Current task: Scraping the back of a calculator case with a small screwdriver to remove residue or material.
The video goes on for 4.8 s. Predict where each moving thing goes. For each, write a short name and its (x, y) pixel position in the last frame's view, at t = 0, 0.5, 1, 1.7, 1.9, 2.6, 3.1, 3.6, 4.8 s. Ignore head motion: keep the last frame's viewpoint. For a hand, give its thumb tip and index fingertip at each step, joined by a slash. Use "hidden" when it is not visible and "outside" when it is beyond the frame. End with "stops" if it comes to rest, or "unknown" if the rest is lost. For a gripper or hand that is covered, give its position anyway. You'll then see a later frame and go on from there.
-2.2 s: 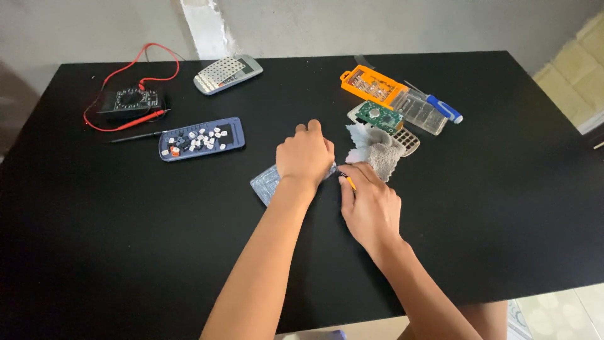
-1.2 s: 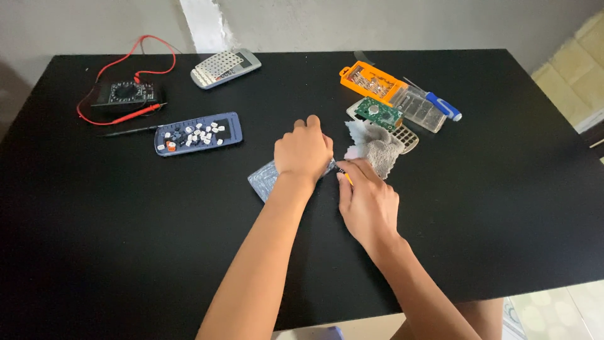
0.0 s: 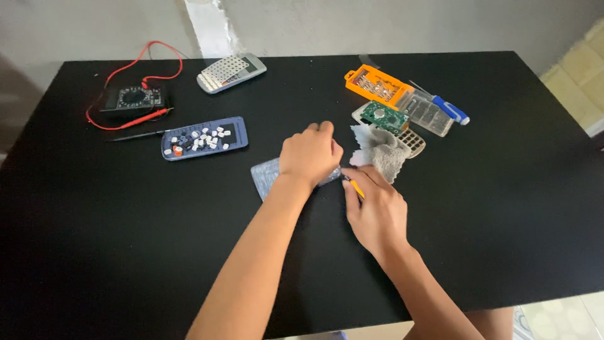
scratched blue-gray calculator case: (294, 175) (294, 160) (294, 163) (293, 168) (287, 171) (285, 177) stops
left hand: (331, 143)/(328, 139) (333, 136)/(335, 133) (328, 136)/(335, 132) (318, 139)/(319, 137) (308, 139)/(310, 135) (307, 139)/(297, 151) stops
right hand: (347, 183)/(344, 176) (344, 185)/(339, 173) (347, 181)/(342, 172) (344, 180)/(337, 171) (340, 183)/(331, 174) (344, 185)/(339, 178) (346, 188)/(340, 183) (344, 186)/(338, 179) (340, 187)/(335, 180)

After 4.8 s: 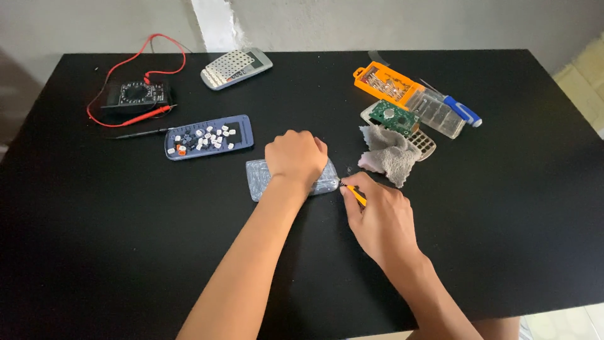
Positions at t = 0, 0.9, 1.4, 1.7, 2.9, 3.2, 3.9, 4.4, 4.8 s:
scratched blue-gray calculator case: (292, 178) (292, 180) (292, 182) (293, 180) (319, 153) (317, 155) (308, 158) (307, 161) (311, 163)
small orange and black screwdriver: (360, 197) (375, 185) (373, 162) (363, 176) (380, 158) (345, 180) (344, 190) (342, 191) (346, 198)
left hand: (312, 140)/(305, 152) (315, 139)/(305, 151) (310, 136)/(303, 149) (302, 130)/(301, 142) (306, 120)/(306, 128) (313, 114)/(303, 111) (283, 108)/(290, 124) (305, 110)/(293, 128) (321, 117)/(299, 128)
right hand: (349, 192)/(343, 184) (359, 191)/(356, 174) (364, 172)/(357, 155) (349, 175)/(339, 157) (371, 152)/(361, 134) (336, 175)/(325, 161) (336, 180)/(322, 173) (333, 185)/(323, 180) (341, 193)/(331, 189)

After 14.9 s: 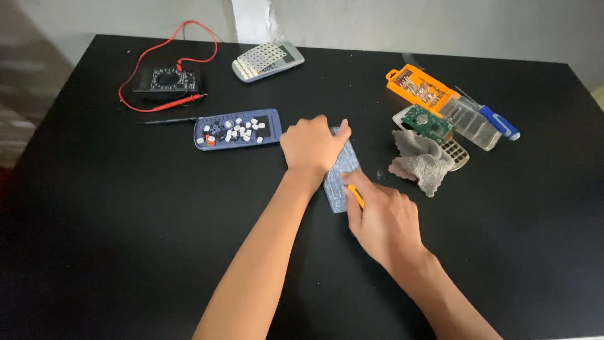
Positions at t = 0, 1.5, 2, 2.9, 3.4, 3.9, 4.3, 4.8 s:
small orange and black screwdriver: (357, 195) (352, 206) (350, 198) (346, 195) (345, 191) (363, 222) (365, 226) (362, 218)
left hand: (346, 121)/(322, 135) (344, 119)/(323, 131) (343, 120)/(322, 130) (344, 118)/(322, 133) (344, 119)/(322, 132) (346, 110)/(318, 121) (341, 124)/(325, 131) (341, 123)/(326, 130)
right hand: (354, 195)/(347, 186) (347, 204)/(343, 199) (345, 194)/(344, 194) (343, 193)/(339, 192) (341, 189)/(338, 184) (355, 220)/(352, 207) (356, 223)/(355, 211) (355, 216)/(354, 204)

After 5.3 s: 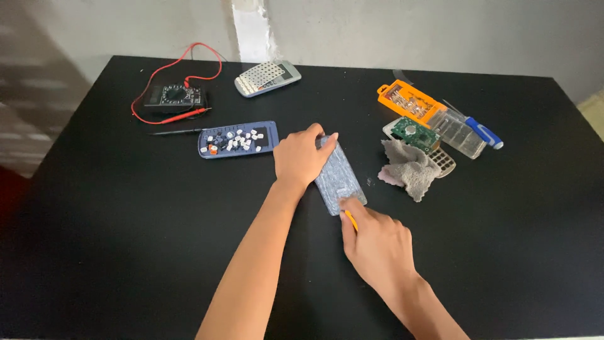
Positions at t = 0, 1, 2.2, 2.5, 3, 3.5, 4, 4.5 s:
scratched blue-gray calculator case: (336, 175) (336, 175) (338, 176) (337, 177) (338, 176) (334, 175) (326, 174) (330, 158)
small orange and black screwdriver: (352, 221) (351, 223) (349, 215) (346, 211) (344, 204) (351, 190) (376, 168) (380, 181)
left hand: (335, 135)/(322, 141) (336, 135)/(321, 142) (335, 135)/(322, 142) (335, 135)/(322, 143) (339, 134)/(323, 140) (339, 132)/(322, 141) (309, 120)/(322, 130) (309, 129)/(319, 118)
right hand: (344, 217)/(346, 209) (346, 224)/(345, 213) (343, 212)/(341, 205) (341, 208)/(339, 202) (342, 203)/(340, 205) (349, 189)/(344, 185) (369, 165)/(363, 155) (401, 152)/(403, 141)

